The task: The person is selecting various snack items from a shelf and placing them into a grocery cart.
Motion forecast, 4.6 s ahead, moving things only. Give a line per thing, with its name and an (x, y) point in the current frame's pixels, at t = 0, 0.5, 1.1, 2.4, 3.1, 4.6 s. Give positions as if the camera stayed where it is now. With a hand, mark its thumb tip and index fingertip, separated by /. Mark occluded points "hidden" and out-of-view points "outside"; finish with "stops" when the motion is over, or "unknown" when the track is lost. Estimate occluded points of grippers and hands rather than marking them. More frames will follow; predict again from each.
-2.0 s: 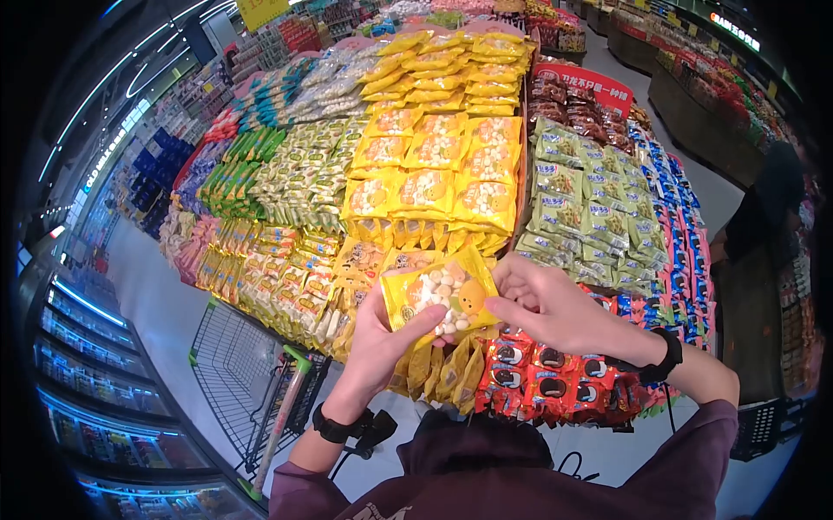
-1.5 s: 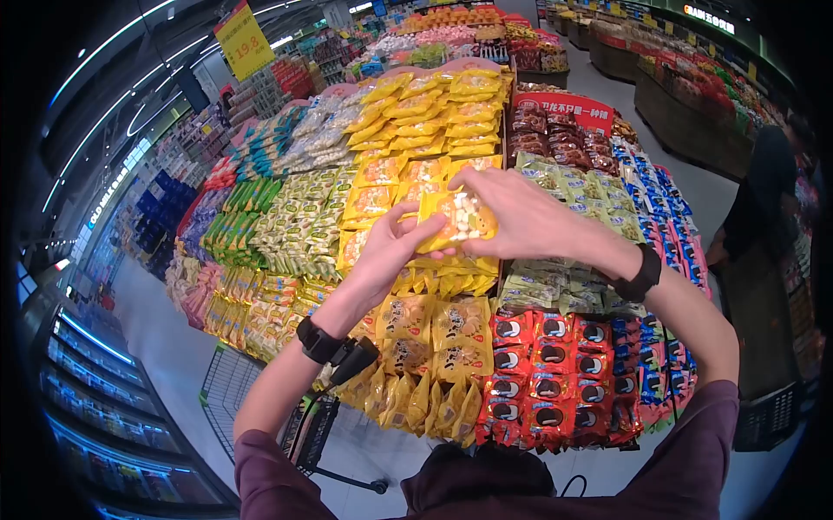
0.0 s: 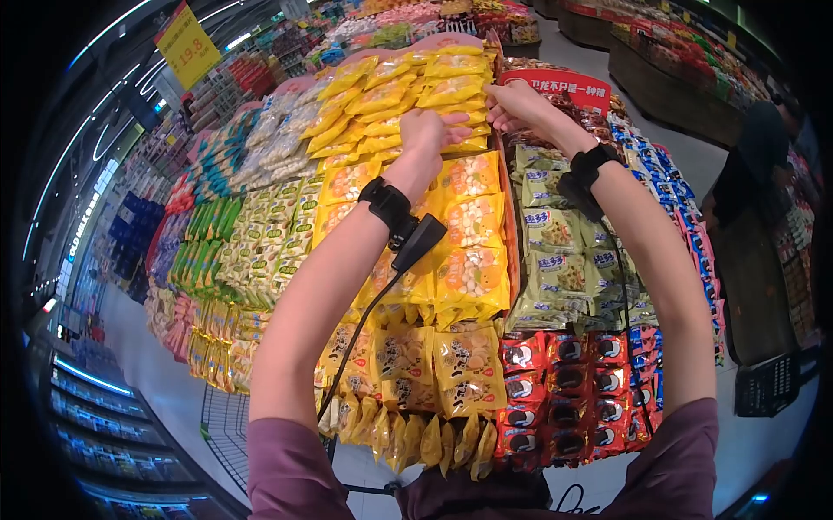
left hand: (432, 119)/(433, 112) (447, 113)/(446, 113) (425, 101)/(432, 107) (452, 125)/(457, 85) (454, 126)/(456, 87) (436, 129)/(445, 81)
right hand: (485, 90)/(489, 108) (485, 95)/(488, 120) (476, 90)/(484, 104) (482, 104)/(483, 99) (478, 87)/(481, 102) (461, 116)/(458, 72)

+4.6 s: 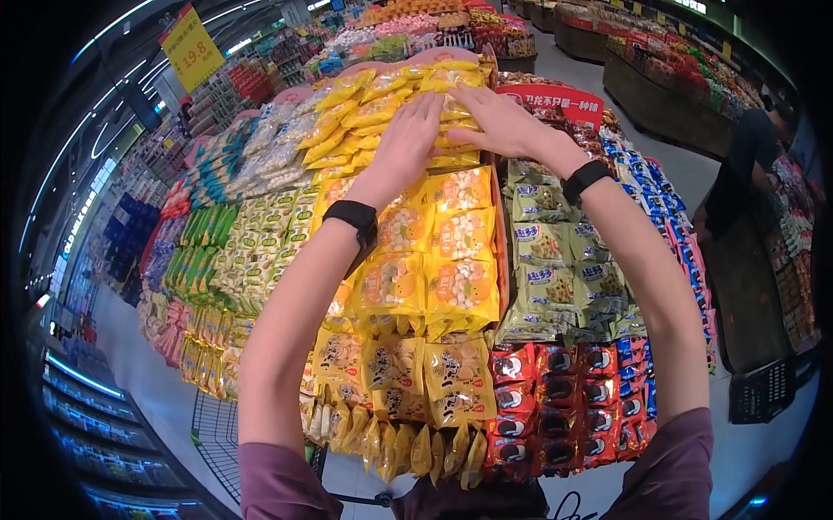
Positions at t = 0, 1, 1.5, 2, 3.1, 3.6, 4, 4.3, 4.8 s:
left hand: (430, 143)/(440, 97) (358, 243)/(344, 239) (335, 279)/(317, 276) (345, 199)/(335, 183) (362, 159)/(356, 153) (365, 146)/(359, 138) (378, 154)/(379, 148) (382, 158)/(384, 147) (391, 160)/(388, 134)
right hand: (454, 131)/(453, 88) (472, 142)/(490, 133) (447, 138)/(454, 122) (385, 138)/(376, 109) (399, 141)/(400, 131) (403, 116)/(402, 109) (399, 125)/(396, 120) (403, 128)/(397, 121) (382, 113)/(383, 105)

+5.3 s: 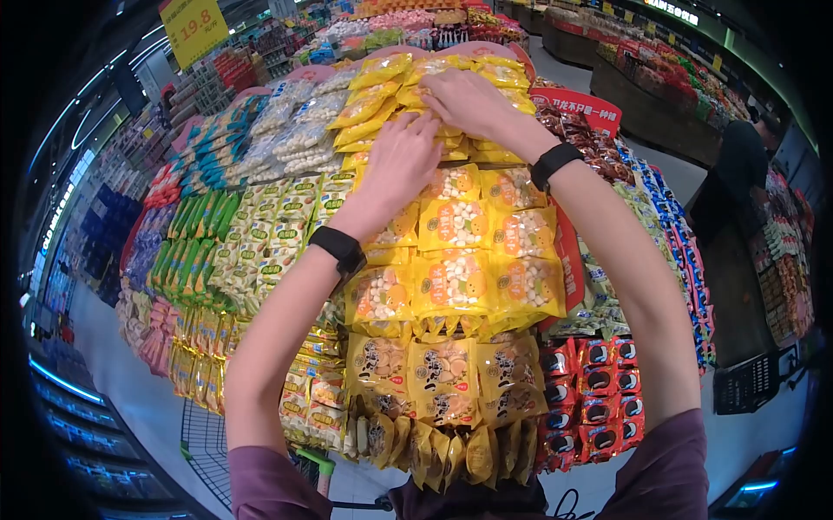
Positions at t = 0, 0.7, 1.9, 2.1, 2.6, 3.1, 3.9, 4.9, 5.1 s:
wire shopping cart with green corners: (208, 439) (208, 439) (208, 439) (208, 439) (260, 495) (264, 507) (255, 512) (252, 516) (247, 512)
left hand: (440, 145)/(435, 122) (347, 136)/(340, 105) (294, 355)/(293, 346) (296, 435)/(293, 425) outside/(313, 514) (333, 512)/(325, 516) (332, 511)/(327, 514) (320, 510)/(310, 504) (314, 507)/(304, 502)
right hand: (426, 98)/(434, 93) (380, 126)/(375, 108) (496, 265)/(497, 252) (534, 345)/(529, 326) outside/(528, 516) outside (306, 501)/(323, 494) (303, 494)/(309, 483) (300, 495)/(305, 485)

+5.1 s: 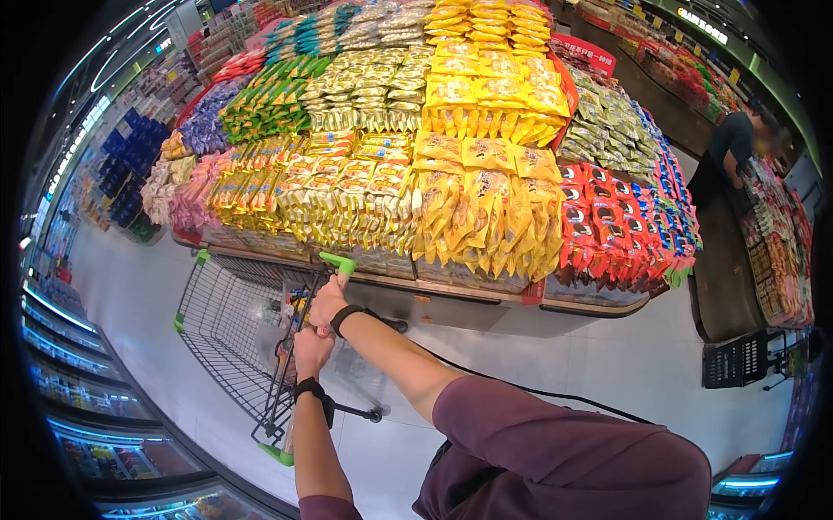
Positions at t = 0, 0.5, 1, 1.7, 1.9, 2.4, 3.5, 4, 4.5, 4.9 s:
wire shopping cart with green corners: (250, 335) (240, 329) (237, 322) (235, 322) (233, 319) (223, 315) (214, 305) (215, 302) (206, 297) (206, 297)
left hand: (329, 334)/(317, 335) (314, 333)/(302, 334) (302, 327)/(290, 328) (300, 326)/(289, 331) (295, 324)/(285, 330) (285, 319)/(280, 328) (275, 317)/(266, 318) (272, 307)/(265, 314) (261, 301)/(261, 306) (231, 299)/(235, 303)
right hand: (318, 316)/(324, 311) (300, 318)/(308, 315) (288, 316)/(296, 312) (286, 313)/(292, 311) (283, 314)/(292, 311) (271, 308)/(278, 307) (252, 306)/(269, 302) (253, 306)/(267, 303) (252, 298)/(261, 296) (253, 294)/(260, 294)

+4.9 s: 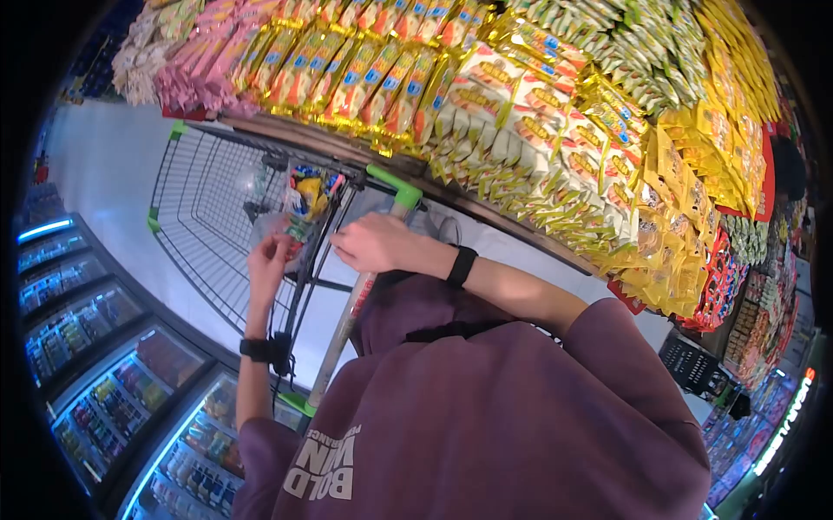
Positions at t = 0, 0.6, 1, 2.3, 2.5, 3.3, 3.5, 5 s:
left hand: (286, 239)/(291, 240) (289, 223)/(291, 224) (265, 236)/(267, 235) (288, 200)/(286, 194) (295, 195)/(295, 188) (308, 229)/(308, 223) (310, 236)/(310, 229) (327, 255)/(323, 230)
right hand: (341, 251)/(349, 246) (272, 213)/(275, 210) (308, 194)/(307, 194) (319, 189)/(324, 187) (321, 194)/(326, 191) (317, 214)/(315, 200) (334, 219)/(325, 203) (342, 225)/(332, 209)

